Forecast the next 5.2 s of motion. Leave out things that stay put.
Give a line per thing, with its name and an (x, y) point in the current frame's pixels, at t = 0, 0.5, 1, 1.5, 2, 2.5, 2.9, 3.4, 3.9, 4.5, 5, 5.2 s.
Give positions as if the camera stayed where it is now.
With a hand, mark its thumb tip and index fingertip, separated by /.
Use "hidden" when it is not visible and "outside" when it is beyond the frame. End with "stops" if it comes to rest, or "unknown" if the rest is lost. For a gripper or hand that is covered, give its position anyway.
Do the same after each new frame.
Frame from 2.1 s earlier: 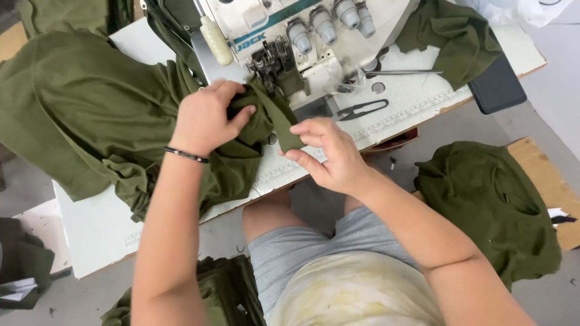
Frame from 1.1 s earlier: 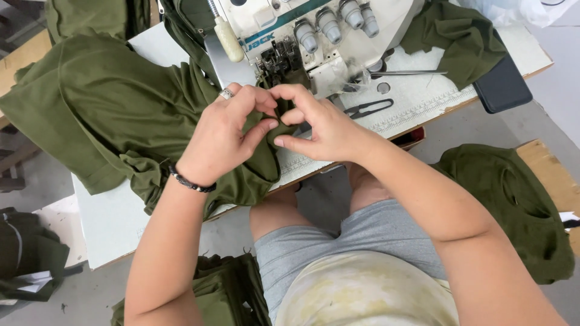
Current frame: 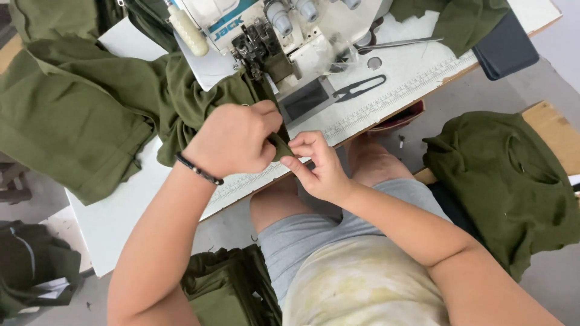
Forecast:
olive green T-shirt: (195, 104) (193, 88) (177, 86) (201, 118) (193, 121) (179, 82) (182, 93) (171, 92) (175, 87) (192, 113) (197, 114) (196, 117)
left hand: (261, 147)/(264, 136) (269, 131)/(257, 134) (268, 123)/(259, 117) (240, 83)/(242, 81) (247, 93)/(245, 98) (255, 109)/(248, 103) (265, 149)/(255, 152) (249, 125)/(241, 124) (252, 130)/(246, 118) (281, 134)/(277, 133) (289, 138)/(282, 137) (292, 135)/(282, 139)
right hand: (286, 159)/(293, 147) (287, 144)/(295, 135) (271, 136)/(285, 94) (277, 125)/(281, 115) (285, 137)/(289, 131) (289, 164)/(300, 143) (284, 125)/(280, 104) (267, 130)/(276, 108) (282, 135)/(292, 119) (293, 109)/(304, 96) (281, 106)/(296, 88) (279, 106)/(298, 87)

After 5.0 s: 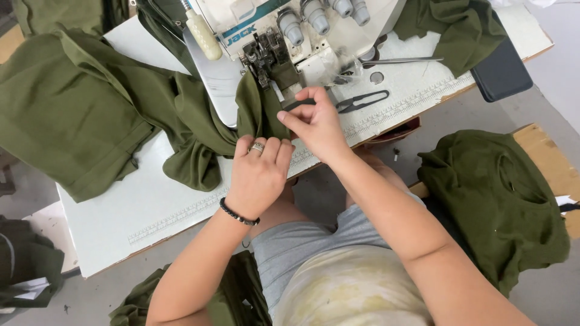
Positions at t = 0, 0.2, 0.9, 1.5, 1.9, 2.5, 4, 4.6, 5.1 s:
olive green T-shirt: (199, 120) (198, 122) (192, 121) (194, 127) (187, 127) (181, 136) (178, 132) (182, 146) (189, 154)
left hand: (290, 148)/(282, 146) (292, 145)/(282, 148) (278, 140)/(277, 145) (274, 127)/(273, 118) (265, 111)/(264, 102) (242, 119)/(237, 116) (226, 110)/(227, 113) (233, 129)/(232, 132) (253, 143)/(239, 135)
right hand: (282, 116)/(298, 99) (281, 115)/(300, 98) (278, 110)/(296, 88) (279, 106)/(297, 88) (301, 111)/(311, 97) (295, 107)/(286, 87) (260, 124)/(265, 117) (289, 120)/(283, 126) (267, 146)/(262, 140)

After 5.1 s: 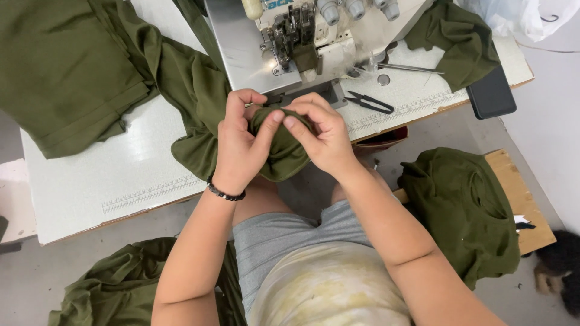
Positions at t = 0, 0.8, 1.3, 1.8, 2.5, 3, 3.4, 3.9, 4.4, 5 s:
olive green T-shirt: (207, 113) (210, 114) (203, 261) (126, 199) (191, 139) (167, 113) (154, 99) (170, 119) (173, 114) (185, 109)
olive green fabric strip: (458, 43) (458, 43) (458, 43) (458, 43) (458, 43) (458, 43) (458, 43) (458, 43) (458, 43) (468, 6)
left hand: (275, 113)/(262, 102) (264, 160)/(274, 140) outside/(30, 317) (101, 259)/(136, 232) (65, 76)/(6, 33) (282, 124)/(283, 122) (168, 61)/(171, 64) (256, 46)/(245, 45) (246, 35)/(233, 44) (254, 29)/(239, 39)
right hand: (287, 118)/(283, 112) (290, 165)/(291, 138) (238, 142)/(232, 149) (242, 235)/(236, 228) (328, 100)/(330, 73) (277, 90)/(305, 87) (315, 81)/(310, 80) (291, 121)/(304, 109) (290, 103)/(275, 91) outside

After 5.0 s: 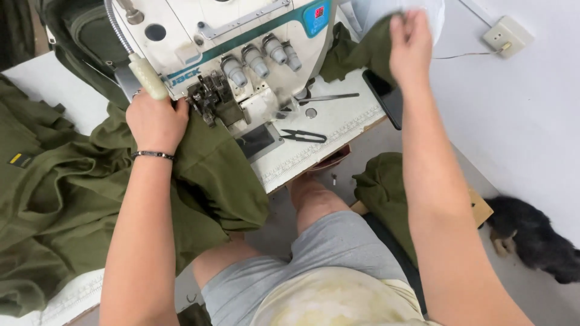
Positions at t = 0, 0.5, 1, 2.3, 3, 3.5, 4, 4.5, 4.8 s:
olive green T-shirt: (122, 190) (92, 239) stops
olive green fabric strip: (364, 53) (290, 170) (100, 295) (183, 218) (190, 204) (186, 221) (205, 217) (196, 206) (186, 199)
black smartphone: (384, 95) (384, 95) (379, 84) stops
left hand: (181, 99)/(167, 111) (287, 219)/(251, 160) outside/(28, 251) (183, 143)/(168, 160) (184, 196)/(195, 196) (202, 225)/(202, 229) (215, 240)/(218, 233) (190, 203)/(192, 182) (188, 214)/(196, 178)
right hand: (397, 21)/(405, 33) (322, 183)/(317, 154) (382, 97)/(392, 88) (204, 256)/(192, 240) (216, 187)/(210, 191) (223, 199)/(216, 199) (230, 190)/(224, 196) (222, 182)/(212, 160) (202, 203)/(188, 173)

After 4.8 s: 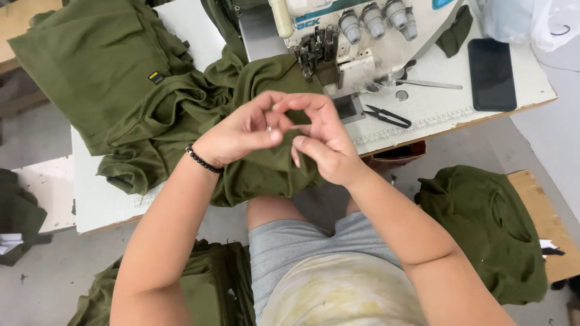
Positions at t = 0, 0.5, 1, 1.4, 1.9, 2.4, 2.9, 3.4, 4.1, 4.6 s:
olive green T-shirt: (208, 122) (208, 122) (270, 103) (303, 85) (295, 71) (277, 66) (259, 68) (256, 66) (248, 75) (229, 84)
olive green fabric strip: (285, 127) (278, 125) (296, 129) (312, 136) (310, 151) (304, 155) (304, 158) (301, 156) (299, 155) (299, 152)
left hand: (285, 139)/(296, 113) (260, 85)/(259, 83) (290, 119)/(292, 113) (313, 129)/(311, 128) (308, 149)/(306, 149) (292, 146)/(298, 156) (292, 151)/(297, 160) (301, 151)/(295, 150) (303, 158)/(298, 153) (289, 147)/(281, 148)
right hand: (296, 136)/(295, 104) (296, 161)/(298, 156) (313, 129)/(317, 116) (317, 127)/(318, 116) (314, 137)/(325, 132) (315, 145)/(326, 161) (316, 152)/(328, 168) (317, 154)/(331, 165) (330, 157)/(320, 164) (324, 152)/(313, 154)

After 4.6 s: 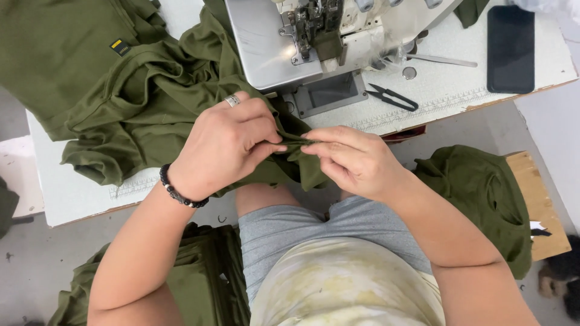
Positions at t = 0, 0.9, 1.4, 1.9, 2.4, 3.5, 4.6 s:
olive green T-shirt: (177, 109) (206, 101) (212, 107) (218, 110) (218, 109) (216, 109) (213, 107)
olive green fabric strip: (292, 145) (294, 78) (294, 91) (306, 106) (306, 115) (302, 120) (306, 102)
left hand: (280, 138)/(271, 140) (274, 48)/(267, 39) (268, 26)/(246, 17) (299, 125)/(281, 109) (287, 134)/(286, 121) (283, 137)/(286, 121) (291, 53)/(291, 56)
right hand: (322, 146)/(308, 148) (312, 81)/(302, 69) (308, 66)/(331, 58) (315, 97)/(326, 95) (315, 95)/(324, 91) (311, 104)/(318, 103) (309, 97)/(309, 87)

